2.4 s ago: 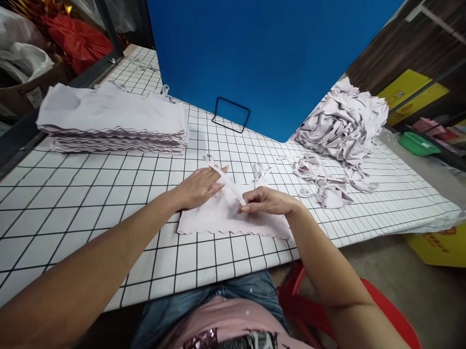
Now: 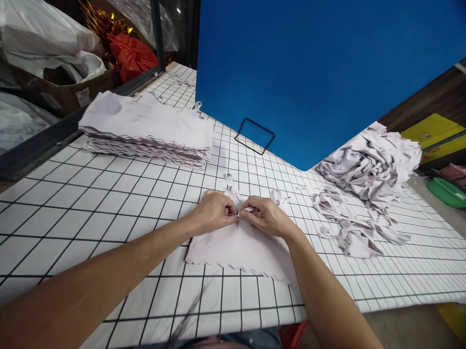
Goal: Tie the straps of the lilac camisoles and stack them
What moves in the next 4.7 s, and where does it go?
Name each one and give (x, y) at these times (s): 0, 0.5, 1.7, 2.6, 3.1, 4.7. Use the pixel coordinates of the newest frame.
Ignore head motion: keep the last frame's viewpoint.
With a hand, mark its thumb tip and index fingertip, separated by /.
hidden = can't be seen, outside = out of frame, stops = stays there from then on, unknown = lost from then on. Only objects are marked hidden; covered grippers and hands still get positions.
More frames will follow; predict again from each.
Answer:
lilac camisole: (239, 244) (239, 246) (239, 246) (253, 239) (261, 248) (158, 122)
left hand: (238, 217)/(232, 221) (239, 216)/(231, 221) (241, 219)/(231, 221) (204, 236)/(194, 234) (219, 235)/(208, 218) unknown
right hand: (244, 214)/(241, 215) (242, 216)/(240, 217) (242, 214)/(243, 220) (294, 249)/(303, 256) (312, 250)/(311, 254) (235, 148)/(238, 141)

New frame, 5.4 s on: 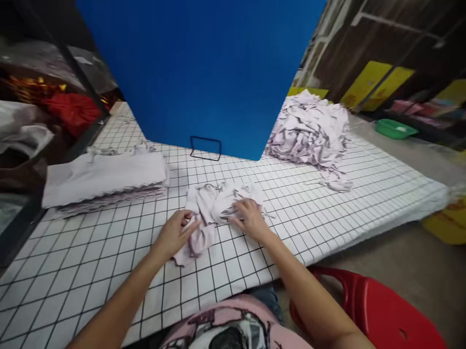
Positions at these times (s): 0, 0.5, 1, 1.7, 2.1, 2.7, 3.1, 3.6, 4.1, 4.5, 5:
lilac camisole: (200, 223) (199, 227) (213, 214) (225, 229) (216, 227) (218, 219) (215, 221) (223, 234) (226, 241) (208, 233) (230, 240)
lilac camisole: (237, 201) (286, 194) stops
left hand: (198, 220)/(194, 216) (193, 215)/(184, 212) (182, 236)/(186, 237) (220, 196)/(215, 202) (195, 194)/(189, 189) (176, 228)/(181, 226) (176, 228)/(178, 226) (182, 242)/(183, 236) (192, 251)/(191, 236) (248, 225)/(251, 226) (234, 221)/(226, 223)
right hand: (228, 217)/(229, 208) (244, 193)/(243, 185) (267, 178)/(261, 178) (244, 193)/(246, 200) (249, 186)/(252, 187) (248, 214)/(250, 208) (244, 223)/(240, 224) (254, 244)/(252, 239) (277, 249)/(274, 241) (253, 232)/(250, 219) (271, 228)/(271, 225)

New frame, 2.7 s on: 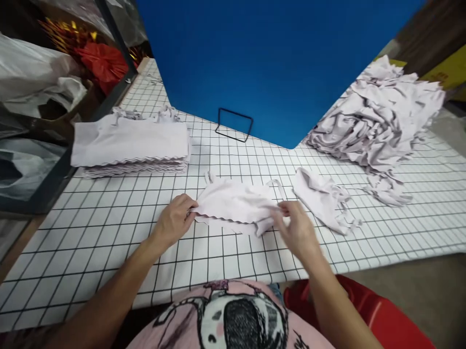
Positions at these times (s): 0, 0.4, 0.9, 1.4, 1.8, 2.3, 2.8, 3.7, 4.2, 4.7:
lilac camisole: (234, 205) (234, 206) (240, 220) (244, 226) (226, 216) (248, 227) (247, 223) (255, 138) (242, 134) (228, 230)
left hand: (194, 210)/(199, 209) (195, 212)/(197, 209) (199, 226)/(200, 220) (208, 239)/(209, 222) (274, 228)/(277, 230) (256, 217)/(246, 216) (282, 204)/(274, 208) (227, 78)/(220, 70) (180, 122)/(180, 128) (193, 231)/(185, 233)
right hand: (274, 213)/(277, 206) (267, 221)/(263, 222) (275, 246)/(273, 241) (299, 258)/(297, 247) (280, 239)/(279, 223) (299, 235)/(299, 232) (259, 240)/(275, 217) (290, 167)/(290, 171) (341, 150)/(333, 151) (295, 253)/(283, 248)

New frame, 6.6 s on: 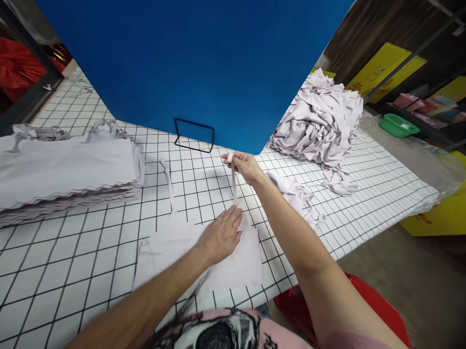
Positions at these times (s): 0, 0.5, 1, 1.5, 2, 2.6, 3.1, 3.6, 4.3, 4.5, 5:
lilac camisole: (198, 250) (205, 258) (206, 263) (206, 263) (202, 259) (202, 261) (201, 260) (202, 260) (200, 259) (201, 258) (200, 255)
left hand: (241, 231)/(243, 216) (237, 212)/(236, 204) (243, 226)/(237, 229) (242, 228)/(238, 232) (227, 238)/(224, 234) (226, 238)/(224, 241) (226, 239)/(225, 241) (227, 239)/(225, 242) (229, 236)/(226, 243) (231, 237)/(226, 241) (230, 239)/(225, 235)
right hand: (225, 158)/(223, 161) (241, 185)/(229, 185) (242, 211)/(230, 208) (243, 226)/(235, 214) (236, 225)/(233, 228) (229, 234)/(227, 235) (231, 235)/(228, 236) (230, 236)/(228, 236) (238, 231)/(233, 239) (243, 224)/(238, 231) (236, 189)/(238, 190)

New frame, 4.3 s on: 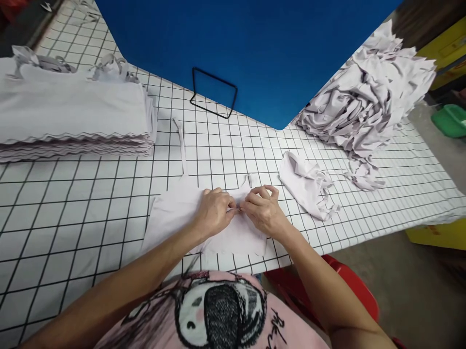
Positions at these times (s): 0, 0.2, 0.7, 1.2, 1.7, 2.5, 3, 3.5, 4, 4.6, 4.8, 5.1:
lilac camisole: (208, 223) (208, 222) (208, 219) (215, 217) (211, 216) (204, 224) (187, 227) (199, 227) (199, 223) (196, 227) stops
left hand: (238, 208)/(233, 213) (240, 208)/(234, 211) (238, 210)/(234, 206) (254, 181)/(249, 179) (252, 203)/(256, 183) (204, 198)/(211, 182) (189, 205)/(199, 182) (192, 204)/(199, 185) (190, 200)/(198, 184) (180, 193)/(198, 176) (179, 192)/(198, 177) (177, 186)/(187, 180)
right hand: (248, 204)/(242, 211) (255, 198)/(247, 204) (253, 160)/(255, 163) (247, 160)/(253, 166) (248, 164)/(251, 164) (188, 149)/(199, 155) (163, 154)/(163, 153) (190, 176)/(196, 181) (186, 180)/(199, 182) (192, 217)/(196, 221) (201, 231)/(203, 238) (202, 191)/(205, 201)

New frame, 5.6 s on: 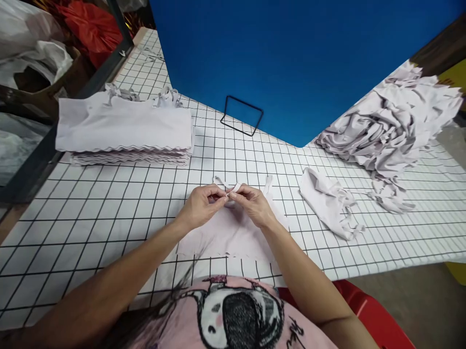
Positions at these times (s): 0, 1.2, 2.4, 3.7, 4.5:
lilac camisole: (229, 231) (228, 230) (229, 230) (253, 231) (254, 244)
lilac camisole: (328, 203) (328, 203) (328, 203) (328, 203) (350, 206)
left hand: (230, 198)/(229, 202) (222, 212)/(217, 215) (225, 212)/(221, 212) (227, 222)/(237, 201) (276, 222)/(279, 189)
right hand: (230, 194)/(231, 199) (222, 206)/(223, 209) (230, 198)/(230, 203) (247, 195)/(250, 176) (437, 191)/(397, 201)

